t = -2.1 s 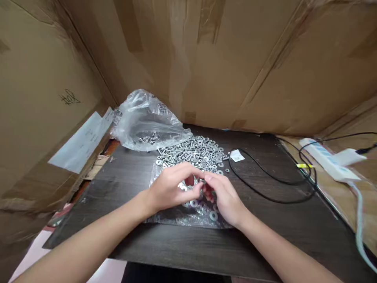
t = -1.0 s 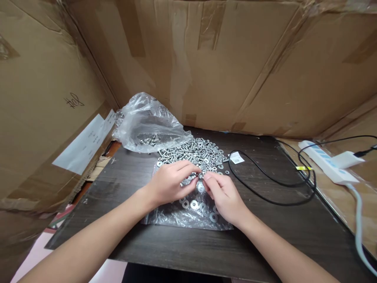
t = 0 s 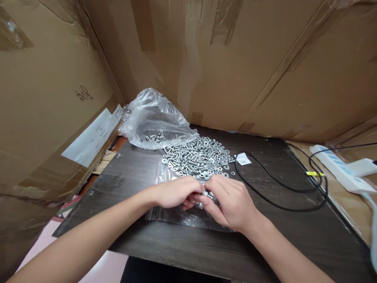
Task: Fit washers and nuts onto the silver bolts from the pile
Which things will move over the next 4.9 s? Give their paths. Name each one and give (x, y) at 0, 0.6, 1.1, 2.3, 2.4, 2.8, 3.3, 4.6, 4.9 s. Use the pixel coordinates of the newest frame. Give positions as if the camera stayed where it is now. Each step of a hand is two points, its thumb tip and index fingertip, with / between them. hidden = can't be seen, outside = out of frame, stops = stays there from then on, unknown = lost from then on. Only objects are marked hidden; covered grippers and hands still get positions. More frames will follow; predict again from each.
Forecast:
silver bolt with washer and nut: (204, 189) (206, 183) (207, 182) (207, 185) (207, 186) (206, 184) (202, 190) (206, 187) (206, 182)
left hand: (202, 192)/(188, 198) (202, 184)/(199, 187) (203, 182)/(198, 188) (203, 188)/(202, 188) (203, 189)/(200, 187) (202, 187)/(192, 192) (201, 194)/(186, 195) (202, 190)/(198, 189) (200, 183)/(193, 189)
right hand: (201, 196)/(206, 198) (205, 173)/(210, 194) (209, 172)/(213, 197) (206, 174)/(211, 196) (204, 174)/(212, 198) (207, 174)/(211, 196) (199, 198)/(208, 197) (202, 178)/(213, 197) (207, 175)/(214, 194)

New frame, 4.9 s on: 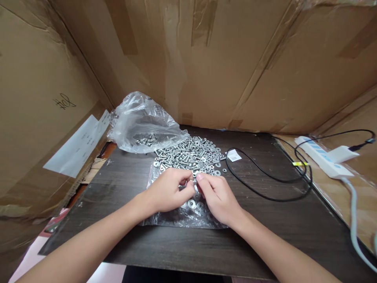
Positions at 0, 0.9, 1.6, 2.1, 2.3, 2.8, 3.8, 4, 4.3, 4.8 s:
silver bolt with washer and nut: (195, 182) hidden (197, 189) (194, 193) (195, 196) (197, 193) (201, 187) (197, 180) (197, 192) (202, 187)
left hand: (190, 184)/(183, 190) (197, 192)/(190, 203) (194, 191)/(189, 189) (192, 187)/(176, 191) (194, 192)/(175, 196) (195, 187)/(179, 195) (196, 191)/(191, 189) (195, 183)/(188, 189) (197, 183)/(180, 189) (201, 189)/(189, 198)
right hand: (196, 175)/(204, 194) (198, 187)/(204, 201) (192, 179)/(205, 195) (191, 201)/(198, 200) (191, 199)/(197, 200) (192, 195)/(199, 200) (194, 175)/(208, 195) (198, 173)/(205, 194) (192, 191)/(196, 190) (196, 187)/(205, 197)

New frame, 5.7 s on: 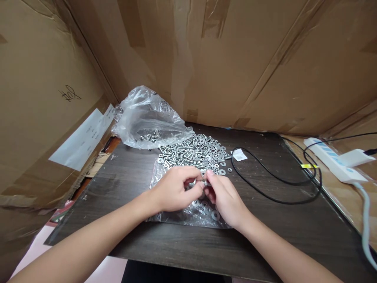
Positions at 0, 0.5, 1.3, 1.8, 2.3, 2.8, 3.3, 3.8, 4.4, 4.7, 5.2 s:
silver bolt with washer and nut: (204, 182) (200, 193) (203, 184) (205, 189) (202, 187) (204, 191) (204, 185) (205, 193) (203, 192) (209, 187) (208, 187)
left hand: (200, 184)/(196, 191) (200, 188)/(184, 190) (201, 187)/(197, 190) (201, 193)/(194, 191) (199, 183)/(189, 192) (202, 185)/(188, 193) (203, 193)/(193, 200) (201, 195)/(197, 196) (201, 186)/(187, 193) (203, 185)/(193, 196) (204, 191)/(200, 188)
right hand: (206, 169)/(206, 193) (195, 196)/(202, 195) (206, 179)/(208, 196) (198, 178)/(210, 197) (197, 197)/(202, 194) (198, 194)/(201, 192) (208, 184)/(208, 200) (200, 173)/(205, 195) (197, 193)/(202, 194) (204, 186)/(208, 195) (202, 173)/(207, 190)

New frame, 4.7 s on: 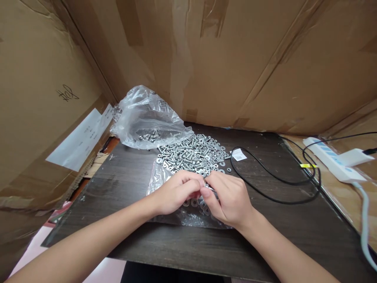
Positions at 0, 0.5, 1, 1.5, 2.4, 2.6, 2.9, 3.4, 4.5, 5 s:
silver bolt with washer and nut: (208, 187) (207, 187) (205, 187) (200, 182) (207, 191) (210, 189) (202, 182) (206, 182) hidden hidden
left hand: (202, 186)/(192, 197) (203, 191)/(199, 189) (202, 191)/(197, 190) (197, 179)/(185, 187) (203, 183)/(191, 194) (204, 186)/(192, 194) (201, 186)/(190, 194) (205, 189)/(204, 176) (150, 139)/(148, 138) (183, 159)/(184, 159)
right hand: (203, 187)/(207, 195) (201, 173)/(206, 190) (197, 173)/(202, 193) (196, 192)/(202, 191) (197, 192)/(202, 192) (202, 188)/(207, 196) (205, 177)/(207, 195) (203, 166)/(201, 183) (222, 158)/(221, 164) (208, 170)/(206, 172)

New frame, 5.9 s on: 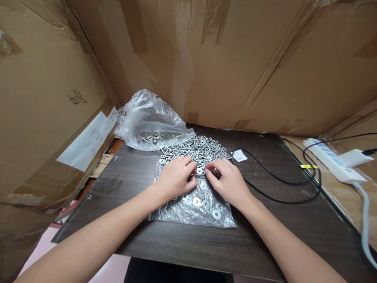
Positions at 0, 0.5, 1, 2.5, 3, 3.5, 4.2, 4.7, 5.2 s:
silver bolt: (194, 175) (196, 174) (199, 169) (202, 167) (202, 167) (201, 167) (201, 164) (202, 165) (203, 167)
silver hex nut: hidden hidden hidden hidden hidden hidden hidden (202, 180) (206, 173)
left hand: (192, 175)/(194, 174) (195, 174)/(195, 173) (198, 169)/(198, 170) (203, 169)/(203, 167) (202, 169)/(202, 169) (202, 168)/(203, 170) (201, 164)/(201, 164) (202, 168)/(201, 165) (203, 170)/(200, 167)
right hand: (208, 170)/(206, 173) (203, 174)/(201, 175) (208, 171)/(204, 169) (208, 168)/(205, 168) (208, 167)/(205, 167) (207, 171)/(203, 168) (202, 183)/(211, 196) (203, 181)/(208, 186) (204, 178)/(206, 178)

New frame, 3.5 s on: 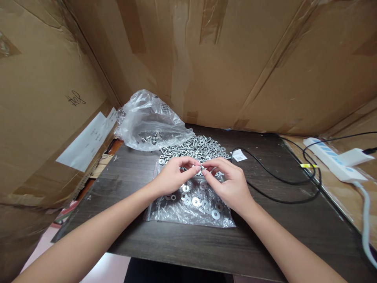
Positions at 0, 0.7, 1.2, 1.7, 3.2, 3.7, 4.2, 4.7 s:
silver bolt: (200, 167) (200, 164) (200, 165) (201, 167) (200, 171) (202, 175) (203, 178) (202, 175)
silver hex nut: hidden hidden (200, 180) (205, 173) (204, 171) (206, 175) stops
left hand: (200, 168)/(201, 170) (199, 164)/(200, 164) (201, 168)/(200, 165) (201, 170)/(198, 167) (199, 173)/(200, 171) (201, 176)/(203, 174) (204, 180)/(205, 178) (203, 179)/(205, 177)
right hand: (206, 171)/(202, 168) (200, 183)/(210, 196) (201, 181)/(206, 186) (203, 178)/(205, 178) (205, 175)/(205, 175) (202, 178)/(203, 177) (208, 173)/(214, 190) (207, 176)/(204, 181)

